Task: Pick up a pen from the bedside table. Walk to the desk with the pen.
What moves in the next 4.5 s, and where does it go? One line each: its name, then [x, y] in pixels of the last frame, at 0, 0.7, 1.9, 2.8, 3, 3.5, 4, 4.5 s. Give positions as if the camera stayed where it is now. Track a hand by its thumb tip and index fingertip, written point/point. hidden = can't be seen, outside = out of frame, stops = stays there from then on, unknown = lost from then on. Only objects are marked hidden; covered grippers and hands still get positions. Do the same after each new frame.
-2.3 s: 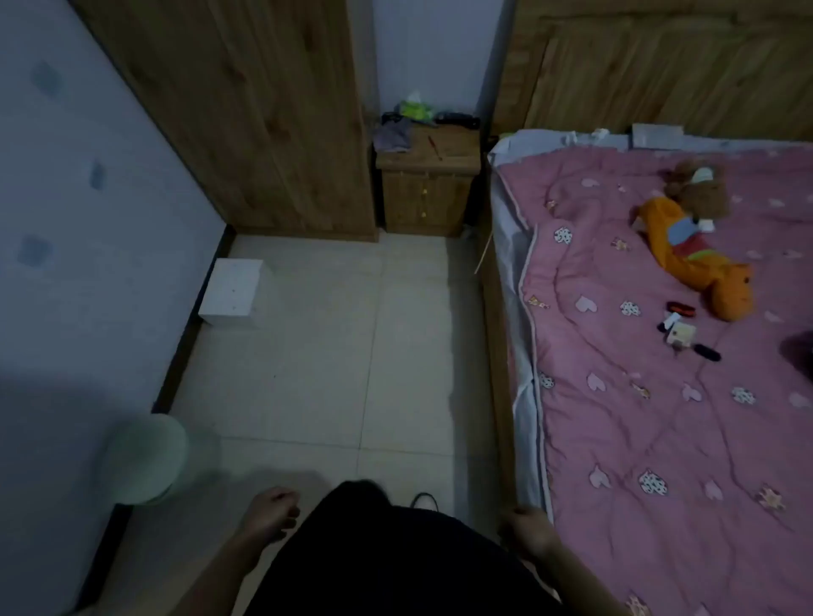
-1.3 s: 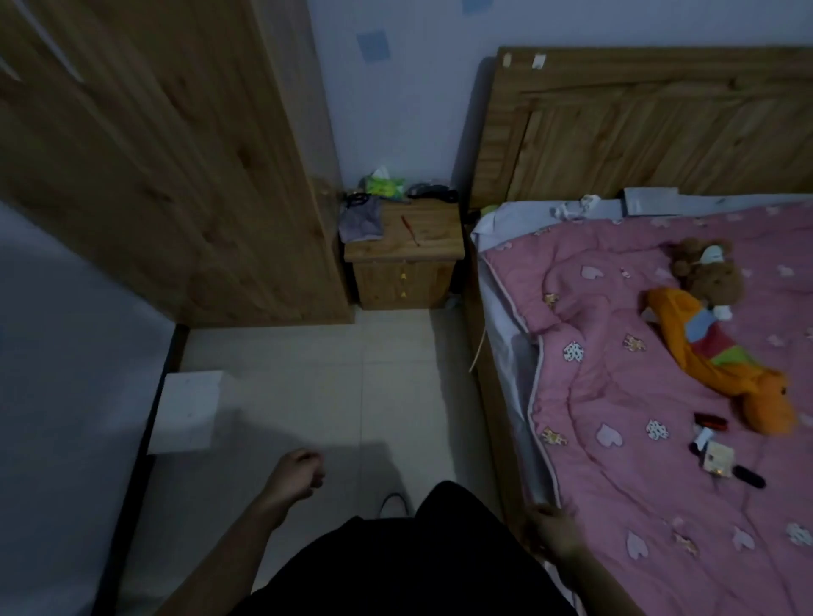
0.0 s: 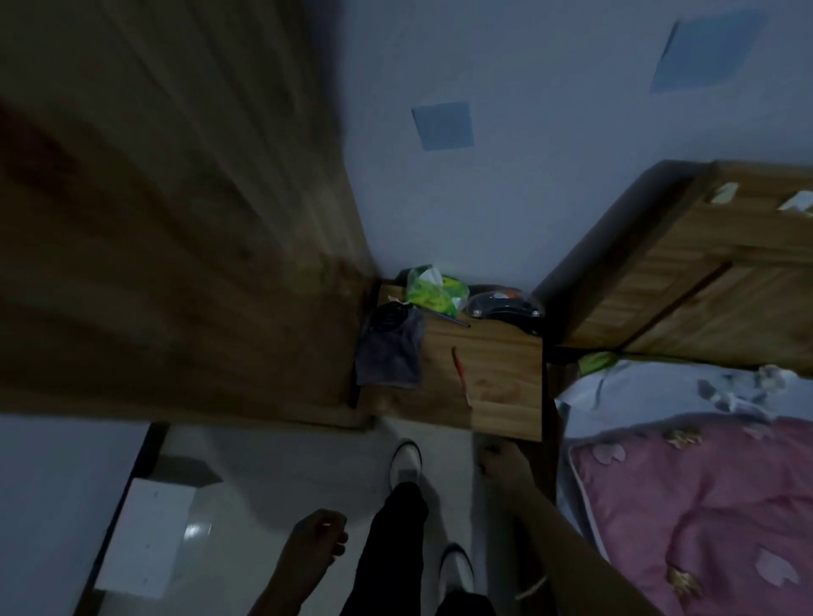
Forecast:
red pen: [461, 375] [459, 367] outside outside outside outside hidden hidden
left hand: [342, 523]/[346, 531] [382, 459]/[389, 462] [380, 607]/outside outside outside outside outside unknown
right hand: [486, 458]/[484, 468] [465, 383]/[465, 379] outside outside outside outside unknown

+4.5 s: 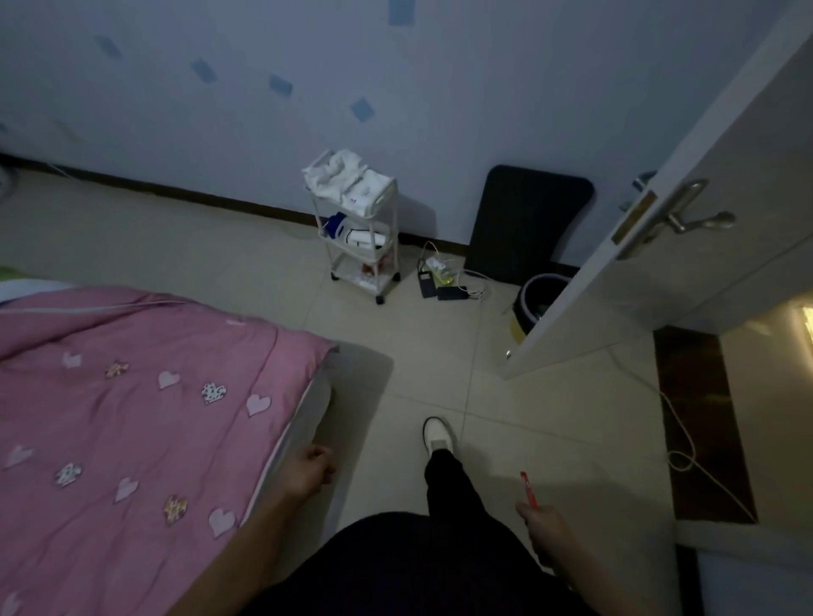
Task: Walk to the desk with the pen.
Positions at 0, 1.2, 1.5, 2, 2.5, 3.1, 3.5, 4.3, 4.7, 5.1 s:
red pen: [530, 495] [357, 191] [309, 166] [175, 124] [105, 110] [10, 86] outside outside outside outside
left hand: [328, 455]/[333, 461] [227, 251]/[235, 249] [191, 229]/[197, 220] [130, 214]/[137, 209] [24, 178]/[27, 169] outside outside outside outside outside
right hand: [521, 512]/[529, 531] [358, 202]/[363, 202] [314, 178]/[317, 174] [180, 132]/[186, 131] [113, 119]/[114, 114] [15, 94]/[20, 92] outside outside outside outside

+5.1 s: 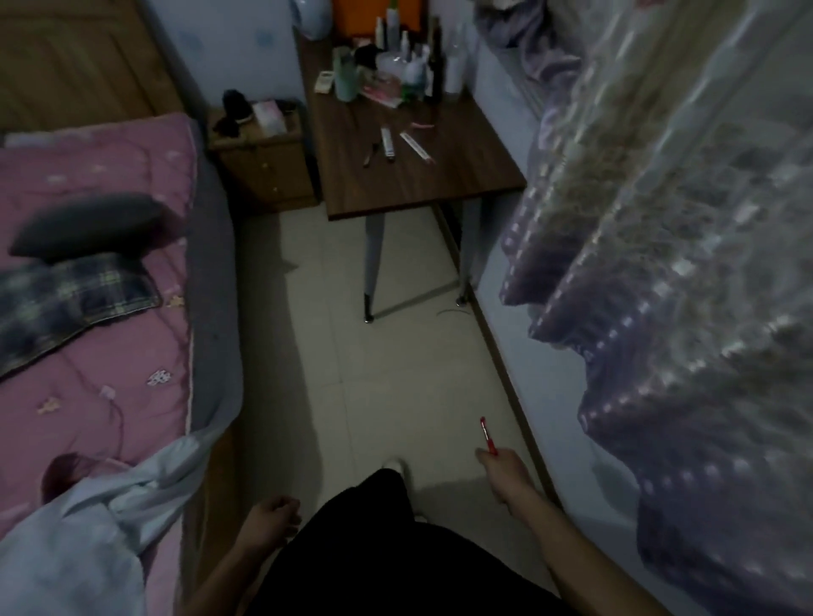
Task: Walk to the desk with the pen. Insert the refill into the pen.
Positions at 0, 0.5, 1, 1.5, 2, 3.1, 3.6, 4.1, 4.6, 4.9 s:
red pen: [489, 441] [486, 331] [477, 252] [416, 173] [395, 126] [390, 145] [402, 131] [410, 118] [403, 115] [379, 121]
left hand: [291, 512]/[297, 522] [331, 356]/[336, 359] [341, 234]/[345, 241] [344, 180]/[350, 184] [391, 138]/[393, 146] [391, 140]/[388, 157] [400, 126]/[396, 128] [410, 110]/[408, 114] [400, 122]/[400, 116] [377, 120]/[378, 129]
right hand: [478, 455]/[480, 471] [478, 342]/[477, 355] [474, 268]/[472, 261] [409, 179]/[409, 188] [387, 125]/[384, 141] [384, 139]/[394, 139] [394, 130]/[402, 131] [401, 113]/[407, 121] [393, 102]/[403, 115] [410, 81]/[417, 99]

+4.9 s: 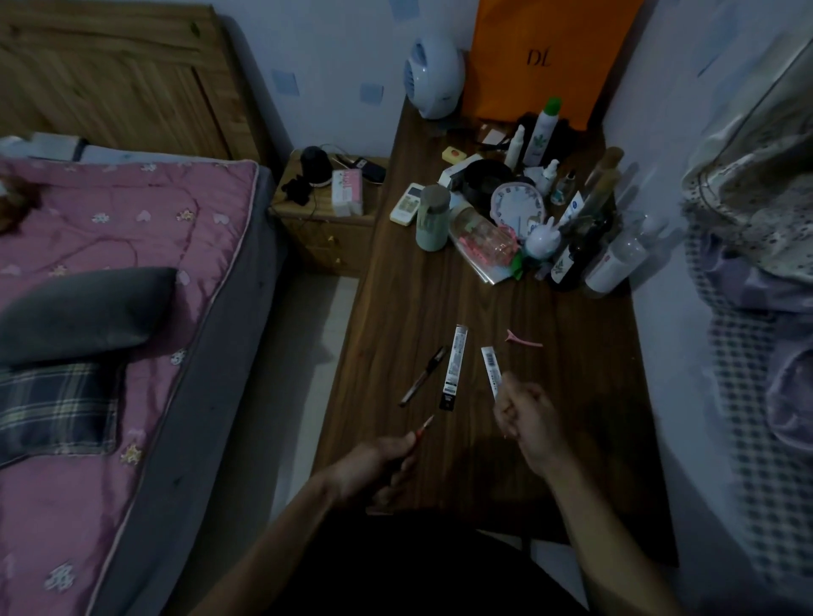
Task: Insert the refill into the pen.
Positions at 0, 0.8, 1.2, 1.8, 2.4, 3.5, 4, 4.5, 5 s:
red pen cap: [507, 409] [495, 460] [496, 460] hidden hidden hidden hidden hidden hidden
small metal pen tip cone: hidden hidden hidden hidden hidden hidden hidden [472, 411] [477, 455]
left hand: [414, 431]/[405, 465] [414, 439]/[411, 465] [414, 444]/[410, 474] [409, 440]/[403, 471] [426, 434]/[419, 443] [426, 433]/[418, 458] [426, 434]/[417, 458] [420, 436]/[409, 464] [413, 444]/[398, 476]
right hand: [502, 375]/[506, 407] [469, 461]/[488, 466] [468, 463]/[495, 463] [474, 439]/[475, 445] [422, 423]/[429, 425] [427, 423]/[433, 420] [430, 426]/[430, 420] [464, 419]/[458, 408] [472, 462]/[468, 457]

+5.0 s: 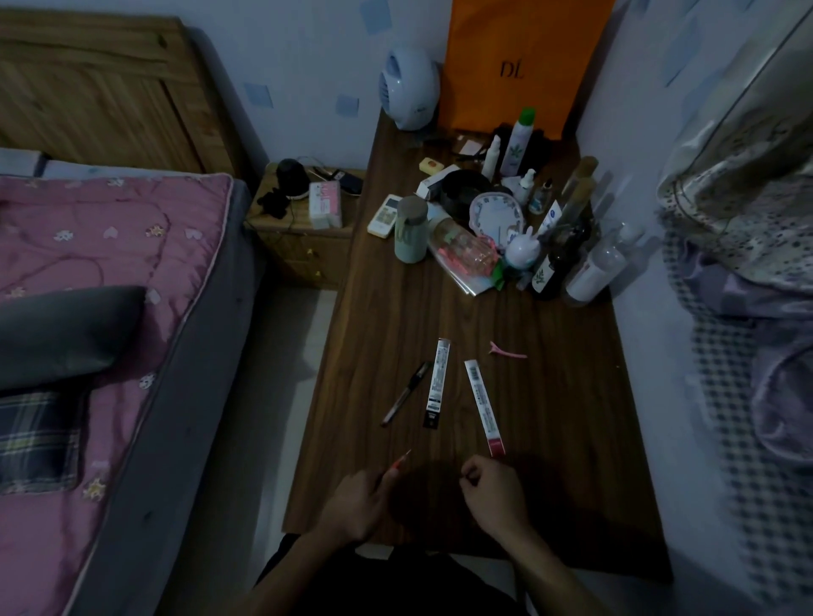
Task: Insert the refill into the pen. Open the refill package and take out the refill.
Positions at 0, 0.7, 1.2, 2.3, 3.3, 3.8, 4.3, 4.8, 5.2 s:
red pen: [394, 469] [400, 472] [414, 452] [418, 472] [402, 478] [400, 487] [403, 489] [406, 502] [406, 502]
red and white refill package: [484, 408] [484, 408] [484, 408] [484, 408] [484, 408] [484, 408] [484, 401] [496, 395] [482, 420]
thin red pen refill: hidden hidden hidden [447, 441] [495, 481] [492, 484] [493, 506] [493, 506] hidden
left hand: [395, 467]/[380, 503] [404, 469]/[384, 505] [415, 452]/[417, 474] [420, 466]/[409, 497] [410, 465]/[396, 481] [413, 476]/[394, 472] [404, 465]/[394, 471] [406, 461]/[398, 476] [421, 433]/[420, 445]
right hand: [458, 482]/[454, 478] [453, 476]/[452, 464] [416, 438]/[411, 435] [468, 416]/[450, 421] [485, 489]/[492, 477] [486, 490]/[490, 483] [491, 438]/[495, 436] [492, 430]/[495, 432] [481, 450]/[482, 445]

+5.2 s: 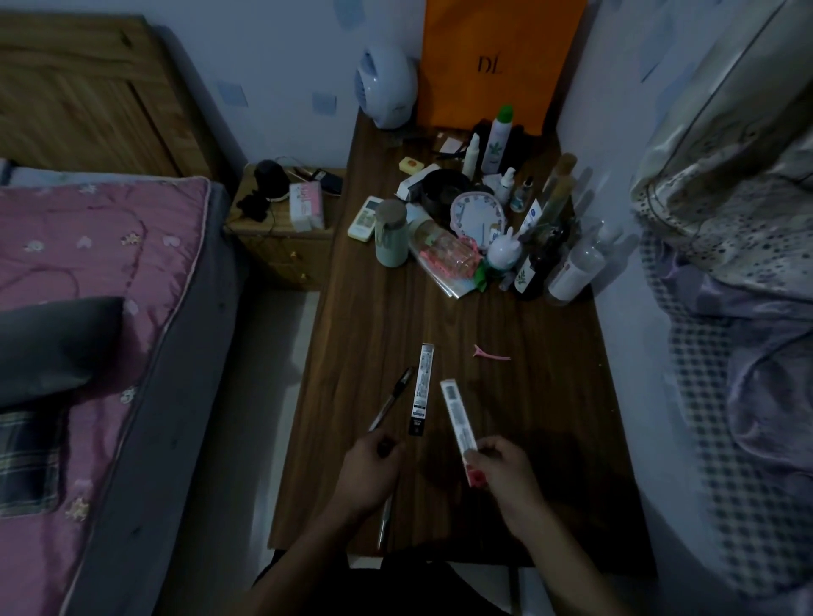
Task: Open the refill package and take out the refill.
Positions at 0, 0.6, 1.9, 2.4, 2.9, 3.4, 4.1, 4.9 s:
red and white refill package: [462, 432] [397, 476] [409, 497] [412, 474] [395, 439] [371, 433] [353, 452] [344, 500]
thin red pen refill: hidden hidden hidden hidden hidden [460, 456] [505, 511] [478, 506]
left hand: [404, 444]/[403, 457] [408, 425]/[420, 443] [419, 469]/[409, 483] [379, 468]/[390, 437] [378, 393]/[407, 409] [340, 390]/[364, 405] [362, 428]/[366, 451] [355, 474]/[343, 463]
right hand: [465, 458]/[467, 452] [428, 481]/[429, 467] [446, 457]/[439, 450] [465, 458]/[457, 456] [446, 459]/[422, 455] [475, 451]/[463, 440] [496, 441]/[484, 446] [467, 436]/[458, 442]

